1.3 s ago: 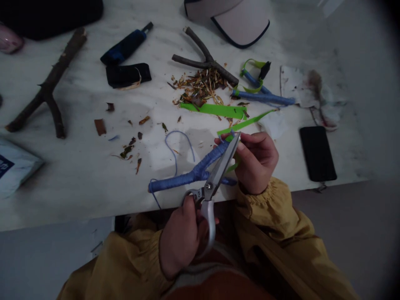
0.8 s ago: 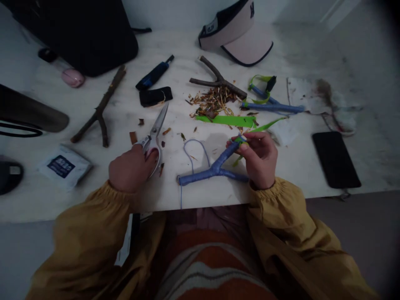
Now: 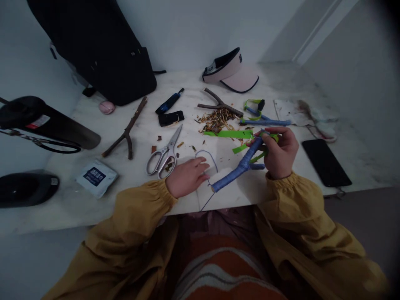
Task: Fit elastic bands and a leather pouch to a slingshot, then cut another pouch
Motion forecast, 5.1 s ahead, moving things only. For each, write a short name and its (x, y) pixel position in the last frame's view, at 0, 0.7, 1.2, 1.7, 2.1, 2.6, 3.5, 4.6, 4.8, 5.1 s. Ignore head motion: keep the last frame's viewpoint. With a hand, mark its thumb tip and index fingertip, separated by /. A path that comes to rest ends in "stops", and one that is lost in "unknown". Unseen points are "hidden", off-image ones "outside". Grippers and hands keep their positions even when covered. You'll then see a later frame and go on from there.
blue-wrapped slingshot fork with one green band: (244, 165) (243, 173) (233, 170) (211, 156) (199, 157) (194, 164) (202, 151) (208, 152) (208, 154) (206, 160)
long piece of blue yarn: (211, 163) (194, 185) (196, 193) stops
left hand: (205, 176)/(208, 168) (203, 163)/(208, 157) (205, 146)/(204, 137) (229, 146)/(227, 134) (223, 127)/(220, 128) (227, 135)/(218, 130) (232, 152)/(228, 143) (238, 157)/(231, 154) (240, 158)/(233, 152) (239, 154)/(230, 148)
right hand: (263, 134)/(270, 131) (235, 142)/(238, 139) (223, 143)/(223, 134) (229, 141)/(228, 130) (240, 136)/(239, 136) (253, 136)/(254, 122) (242, 142)/(239, 138) (240, 141)/(241, 143) (245, 137)/(241, 141) (240, 149)/(241, 134)

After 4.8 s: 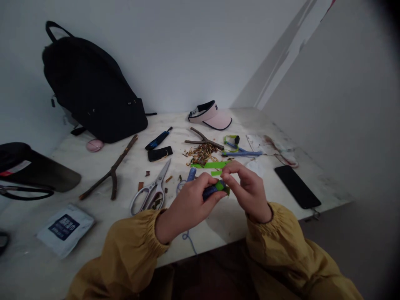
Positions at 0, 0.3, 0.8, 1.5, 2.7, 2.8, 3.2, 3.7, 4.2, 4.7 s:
blue-wrapped slingshot fork with one green band: (197, 192) (195, 197) (210, 204) (215, 202) (224, 208) (224, 209) (224, 212) (224, 218) (223, 210) (220, 213)
left hand: (224, 193)/(218, 187) (223, 190)/(215, 184) (223, 190)/(215, 183) (213, 184)/(215, 183) (219, 185)/(217, 189) (217, 183)/(215, 188) (217, 182)/(214, 186) (220, 183)/(218, 185) (215, 179)/(216, 180) (216, 178)/(214, 179)
right hand: (225, 175)/(223, 178) (223, 185)/(221, 173) (218, 184)/(215, 175) (215, 190)/(215, 176) (222, 184)/(218, 177) (222, 185)/(217, 177) (224, 184)/(218, 179) (226, 182)/(219, 178) (222, 180)/(223, 178) (220, 180)/(222, 178)

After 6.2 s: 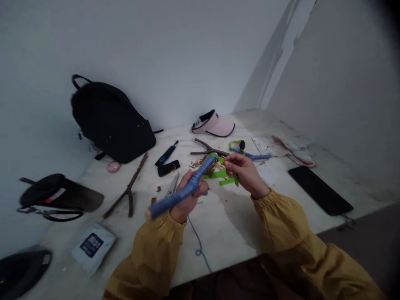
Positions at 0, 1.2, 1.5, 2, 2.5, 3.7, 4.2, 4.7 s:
blue-wrapped slingshot fork with one green band: (191, 187) (195, 164) (188, 158) (177, 158) (176, 159) (164, 161) (168, 158) (182, 163)
left hand: (190, 167)/(197, 186) (189, 170)/(186, 156) (172, 160)/(177, 157) (162, 157)/(169, 158) (163, 159)/(172, 157) (157, 158)/(164, 165) (161, 160)/(166, 166) (169, 163)/(177, 164)
right hand: (224, 163)/(225, 161) (213, 140)/(213, 135) (211, 141)/(208, 144) (221, 138)/(210, 140) (215, 141)/(214, 141) (216, 144)/(211, 142) (215, 146)/(216, 145) (218, 143)/(219, 144)

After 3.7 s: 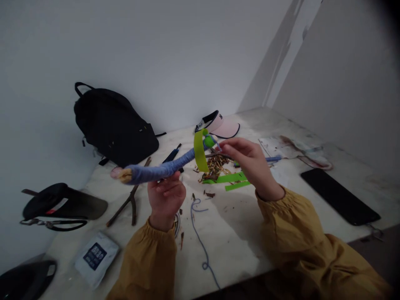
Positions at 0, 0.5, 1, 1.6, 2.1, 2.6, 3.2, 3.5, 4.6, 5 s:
blue-wrapped slingshot fork with one green band: (165, 171) (172, 167) (188, 172) (202, 171) (184, 164) (202, 162) (285, 121) (236, 166) (216, 163) (216, 163)
left hand: (158, 167)/(165, 174) (162, 170)/(168, 176) (171, 172)/(179, 173) (186, 180)/(190, 173) (192, 181)/(193, 168) (199, 186)/(213, 173) (149, 175)/(153, 164) (151, 170)/(150, 152) unknown
right hand: (221, 150)/(216, 148) (221, 153)/(222, 153) (223, 150)/(225, 151) (218, 153)/(215, 152) (216, 148)/(211, 150) (203, 162)/(200, 157) (291, 118)/(275, 119) (234, 155)/(224, 162) (203, 160)/(209, 169) (204, 157)/(210, 167)

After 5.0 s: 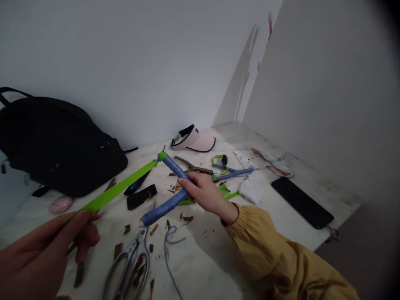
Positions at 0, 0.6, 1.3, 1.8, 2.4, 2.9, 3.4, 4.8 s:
blue-wrapped slingshot fork with one green band: (189, 188) (182, 198) (185, 194) (187, 198) stops
blue slingshot with green bands and black pouch: (231, 173) (231, 173) (231, 173) (232, 173) (237, 170) (203, 153) (226, 290) (201, 217)
black leather strip: (142, 197) (142, 197) (142, 199) (107, 188) (139, 221) (148, 275) (172, 242) (176, 284)
right hand: (177, 179)/(185, 190) (172, 198)/(181, 204) (185, 188)/(190, 194) (219, 157)/(221, 155) (226, 136)/(226, 134) (222, 65)/(229, 61) (188, 106)/(197, 111) (207, 226)/(207, 215)

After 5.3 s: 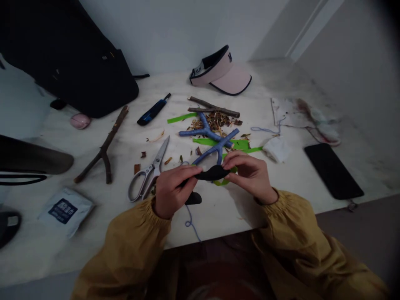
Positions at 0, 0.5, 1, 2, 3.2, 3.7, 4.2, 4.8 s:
black leather strip: (190, 195) (190, 186) (187, 188) (191, 195) (192, 201) (192, 203) (192, 200) (185, 207)
left hand: (194, 175)/(204, 171) (191, 173)/(201, 166) (198, 179)/(203, 165) (210, 183)/(207, 169) (208, 183)/(215, 180) (207, 182)/(211, 180) (203, 176)/(204, 174) (199, 180)/(195, 179)
right hand: (224, 177)/(225, 169) (218, 187)/(220, 164) (221, 175)/(222, 166) (211, 190)/(210, 179) (217, 174)/(217, 176) (215, 171)/(216, 176) (218, 166)/(214, 171) (216, 180)/(215, 171)

